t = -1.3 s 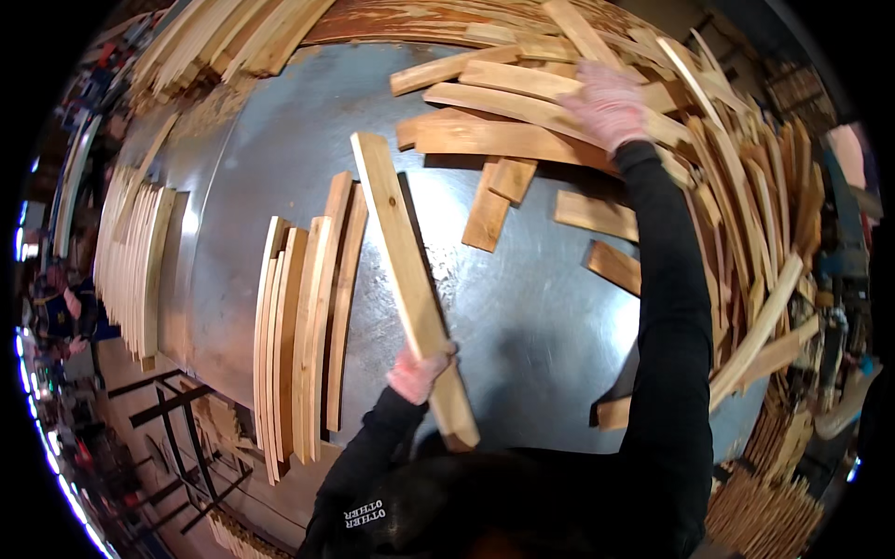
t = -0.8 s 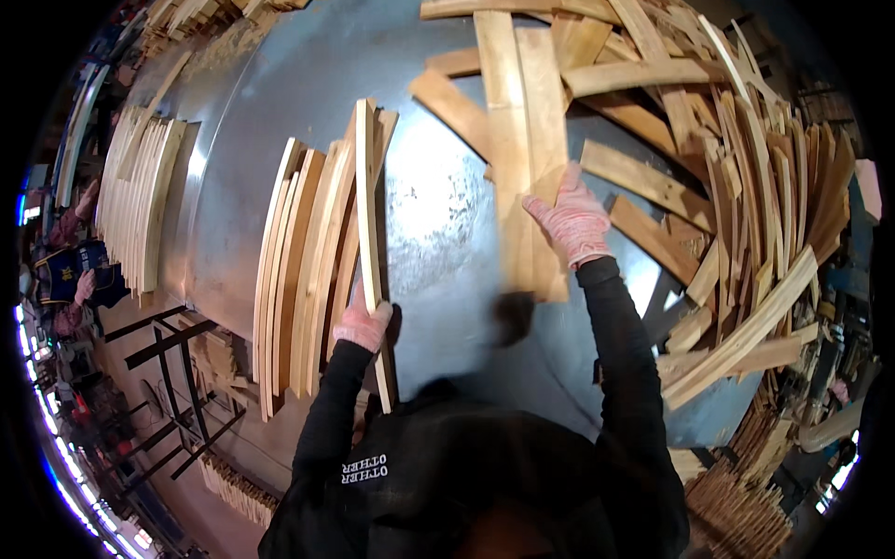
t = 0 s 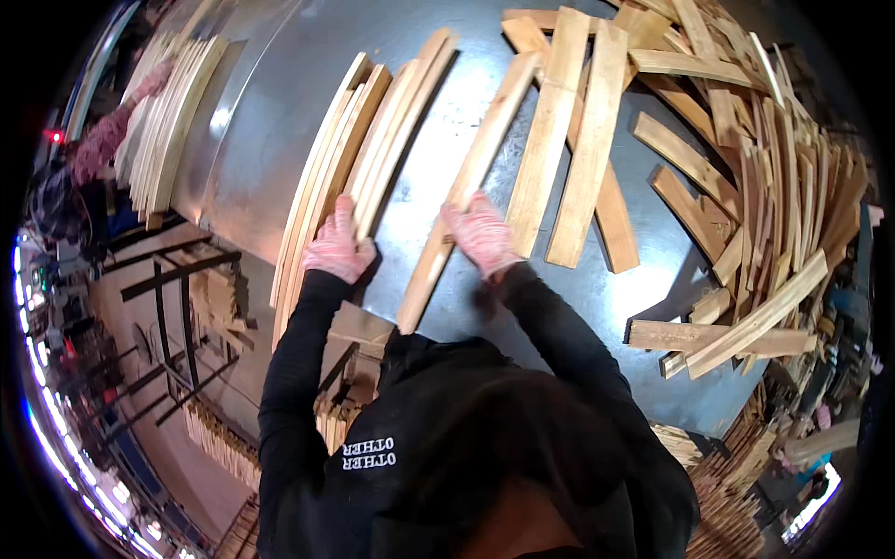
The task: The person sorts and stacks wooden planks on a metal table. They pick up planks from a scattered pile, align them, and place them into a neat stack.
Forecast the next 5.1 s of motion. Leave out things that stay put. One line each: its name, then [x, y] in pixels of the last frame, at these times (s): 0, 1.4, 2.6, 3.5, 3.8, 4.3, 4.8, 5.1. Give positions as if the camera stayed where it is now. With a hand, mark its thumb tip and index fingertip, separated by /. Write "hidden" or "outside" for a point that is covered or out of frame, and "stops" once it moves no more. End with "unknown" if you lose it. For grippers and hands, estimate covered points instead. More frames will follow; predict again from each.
pale wooden plank: [399, 137] [389, 168] hidden hidden hidden hidden hidden hidden
pale wooden plank: [590, 147] [590, 150] [556, 139] [493, 141] [456, 177] [466, 185] [431, 176] [405, 187]
pale wooden plank: [548, 133] [487, 110] outside outside outside hidden hidden hidden
tan wooden plank: [468, 189] [410, 160] [410, 160] [410, 160] [410, 160] [410, 160] hidden hidden
golden wooden plank: hidden [614, 49] [614, 49] [614, 49] [631, 56] [540, 185] [506, 225] [506, 225]
golden wooden plank: hidden hidden [632, 46] [632, 46] [654, 51] [570, 158] [574, 202] [565, 221]
left hand: [362, 242]/[341, 198] [455, 245]/[455, 245] [381, 1]/outside [508, 173]/[511, 166] [456, 199]/[438, 187] [472, 183]/[454, 179] [428, 187]/[404, 147] [422, 236]/[394, 191]
right hand: [445, 208]/[465, 202] [576, 187]/[585, 157] [533, 212]/[554, 180] [558, 115]/[609, 106] [588, 92]/[636, 82] [532, 245]/[518, 231] [578, 261]/[550, 249] [561, 294]/[528, 283]

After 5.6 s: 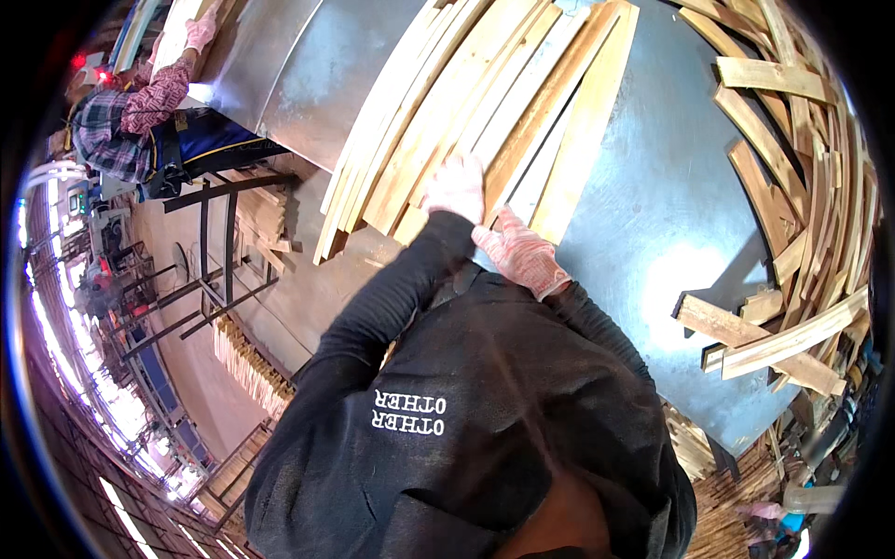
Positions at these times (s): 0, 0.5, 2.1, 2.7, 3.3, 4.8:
bundle of wooden planks: [427, 105] [420, 110] [368, 26] [365, 76] [286, 39] outside
golden wooden plank: [585, 126] [585, 126] [585, 126] [585, 126] [585, 126] [412, 80]
golden wooden plank: [552, 112] [540, 136] [437, 36] [446, 84] [321, 53] hidden
left hand: [478, 183]/[469, 159] [450, 189]/[426, 136] [402, 20]/outside [358, 106]/[384, 95] [282, 57]/[278, 57] [419, 113]/[395, 73]
right hand: [474, 236]/[510, 203] [502, 183]/[557, 155] [455, 17]/[481, 1] [446, 123]/[472, 102] [299, 86]/[335, 60] [734, 331]/[747, 351]

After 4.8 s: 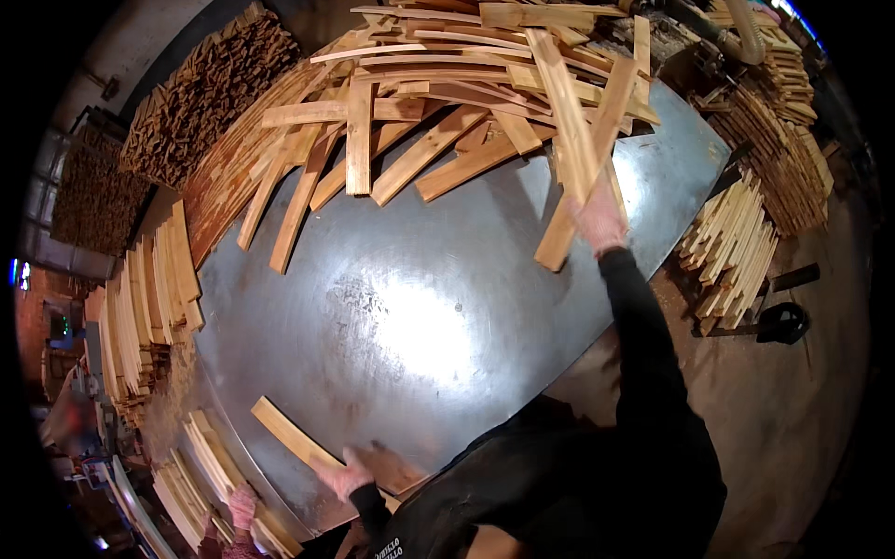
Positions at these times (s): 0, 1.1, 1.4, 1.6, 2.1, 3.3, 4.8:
golden wooden plank: [315, 450] [332, 464] [332, 464] [332, 464] [332, 464] hidden hidden
tan wooden plank: [566, 119] [441, 299] [452, 258] [460, 252] [450, 256] [392, 377] [359, 347]
reddish wooden plank: hidden [458, 163] [462, 267] [470, 261] [453, 262] [390, 381] [372, 365]
tan wooden plank: hidden hidden hidden hidden [369, 104] [366, 278] [366, 278]
left hand: [351, 446]/[317, 447] [495, 339]/[488, 340] [519, 286]/[504, 283] [513, 286]/[509, 283] [471, 289]/[479, 287] [425, 387]/[421, 382] [402, 367]/[408, 364]
right hand: [572, 205]/[595, 182] [505, 196]/[498, 168] [457, 178]/[445, 124] [467, 85]/[449, 42] [454, 96]/[417, 59] [446, 379]/[428, 334] [444, 214]/[409, 180]

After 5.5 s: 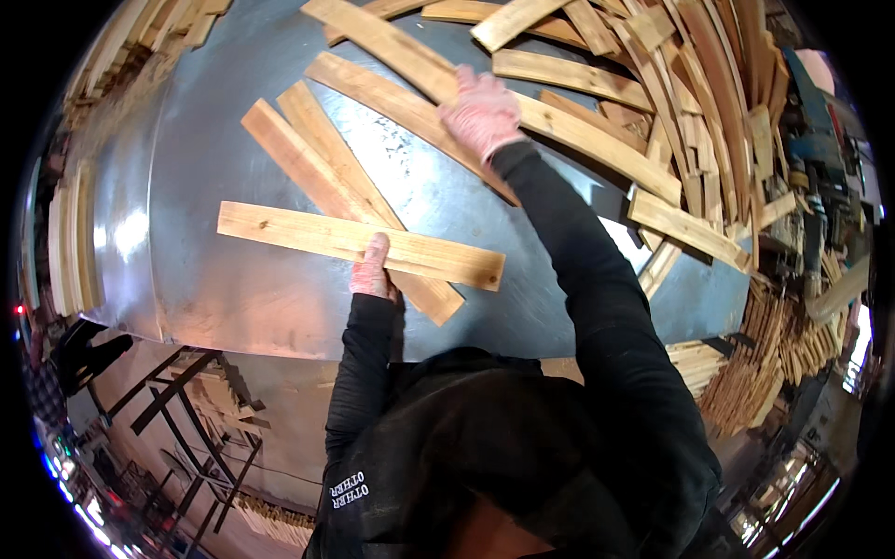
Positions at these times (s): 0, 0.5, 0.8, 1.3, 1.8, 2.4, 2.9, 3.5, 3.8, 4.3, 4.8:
reddish wooden plank: [343, 203] [339, 197] [332, 186] hidden hidden hidden hidden hidden hidden hidden hidden
tan wooden plank: [417, 119] [417, 119] [417, 119] [411, 105] [430, 153] [248, 39] outside outside outside outside hidden
knotty pale wooden plank: [361, 245] [354, 244] [334, 235] hidden hidden hidden hidden hidden hidden hidden hidden
pale wooden plank: [406, 56] [344, 233] [325, 225] hidden hidden hidden hidden hidden hidden hidden hidden
pale wooden plank: [587, 140] [562, 126] [375, 253] hidden hidden hidden hidden hidden hidden hidden hidden
bundle of wooden planks: hidden hidden hidden [264, 245] [257, 226] [261, 274] stops
knotty wooden plank: hidden hidden hidden hidden hidden hidden hidden [638, 256] [569, 182] [553, 112] [397, 228]
reddish wooden plank: hidden hidden hidden hidden hidden hidden hidden hidden hidden [637, 177] [524, 154]
left hand: [379, 234]/[375, 227] [370, 238]/[370, 229] [360, 247]/[374, 226] [282, 270]/[241, 256] [285, 298]/[229, 280] [266, 130]/[264, 149] [198, 35]/[210, 30] [531, 267]/[528, 236] [574, 138]/[570, 130] [561, 71]/[578, 81] [401, 190]/[440, 175]
right hand: [449, 114]/[469, 81] [539, 134]/[567, 95] [381, 248]/[400, 204] [471, 177]/[498, 127] [476, 208]/[464, 193] [395, 194]/[391, 164] [488, 188]/[492, 145] [572, 231]/[580, 199] [701, 161]/[698, 164] [626, 141]/[650, 134] [503, 261]/[532, 195]

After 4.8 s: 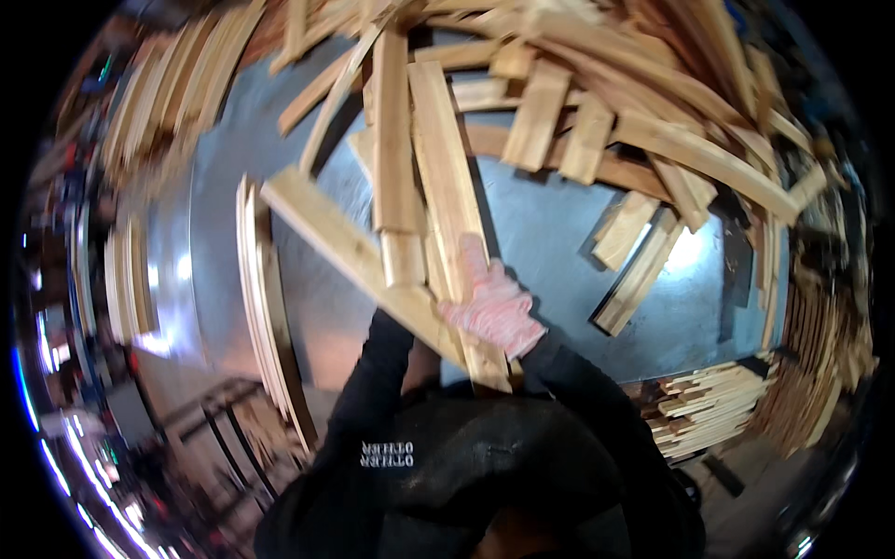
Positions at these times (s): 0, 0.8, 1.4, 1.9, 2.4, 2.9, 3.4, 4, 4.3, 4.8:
knotty wooden plank: [378, 273] [360, 287] [291, 314] [291, 314] [291, 314] [291, 314] [291, 314] hidden hidden hidden
tan wooden plank: [394, 126] [340, 265] [331, 304] [337, 308] [347, 256] [349, 251] [208, 149] [217, 90] [217, 90] hidden
knotty wooden plank: hidden [339, 161] [339, 161] [378, 237] [348, 270] [348, 270] [322, 186] [342, 186] [335, 232] [329, 295]
reddish wooden plank: [450, 196] [383, 270] [383, 270] [418, 253] [421, 229] [392, 211] [361, 177] [380, 186] [369, 228] [343, 290]
pale wooden plank: hidden hidden hidden hidden hidden [271, 171] [271, 171] [339, 87] [299, 123] [321, 282]
pale wooden plank: hidden hidden hidden hidden hidden [456, 227] [456, 227] [456, 227] [456, 227] [445, 247]
left hand: [365, 242]/[407, 222] [340, 281]/[332, 269] [359, 325]/[351, 298] [365, 352]/[374, 321] [399, 320]/[378, 301] [403, 343]/[387, 313] [217, 206]/[219, 215] [309, 139]/[296, 106] [287, 157]/[292, 160] [364, 348]/[356, 341]
right hand: [450, 299]/[481, 231] [401, 291]/[377, 281] [370, 332]/[371, 304] [416, 232]/[423, 200] [429, 281]/[442, 246] [401, 295]/[433, 246] [397, 306]/[414, 255] [404, 320]/[429, 269] [404, 335]/[405, 295] [422, 309]/[447, 262]

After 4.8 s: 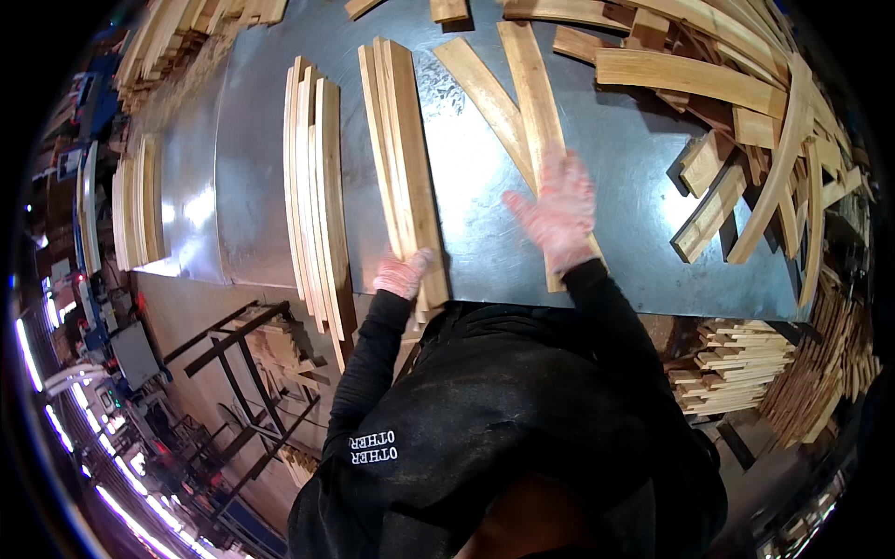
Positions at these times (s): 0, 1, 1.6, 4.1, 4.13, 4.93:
bundle of wooden planks: [316, 196] [317, 191] [309, 180] [351, 173] [348, 173] [269, 178]
knotty wooden plank: [406, 175] [345, 174] [345, 174] hidden hidden hidden
pale wooden plank: [387, 168] [333, 176] [333, 176] hidden hidden hidden
pale wooden plank: [541, 140] [396, 161] [349, 171] hidden hidden hidden
golden wooden plank: [503, 126] [503, 126] [540, 142] hidden hidden hidden
left hand: [426, 250]/[413, 245] [310, 229]/[275, 223] [445, 225]/[428, 181] [333, 217]/[323, 196] [333, 221]/[324, 199] [226, 248]/[226, 245]
right hand: [510, 203]/[545, 153] [419, 191]/[438, 176] [540, 217]/[575, 166] [353, 209]/[382, 159] [353, 207]/[384, 158] [279, 198]/[298, 151]

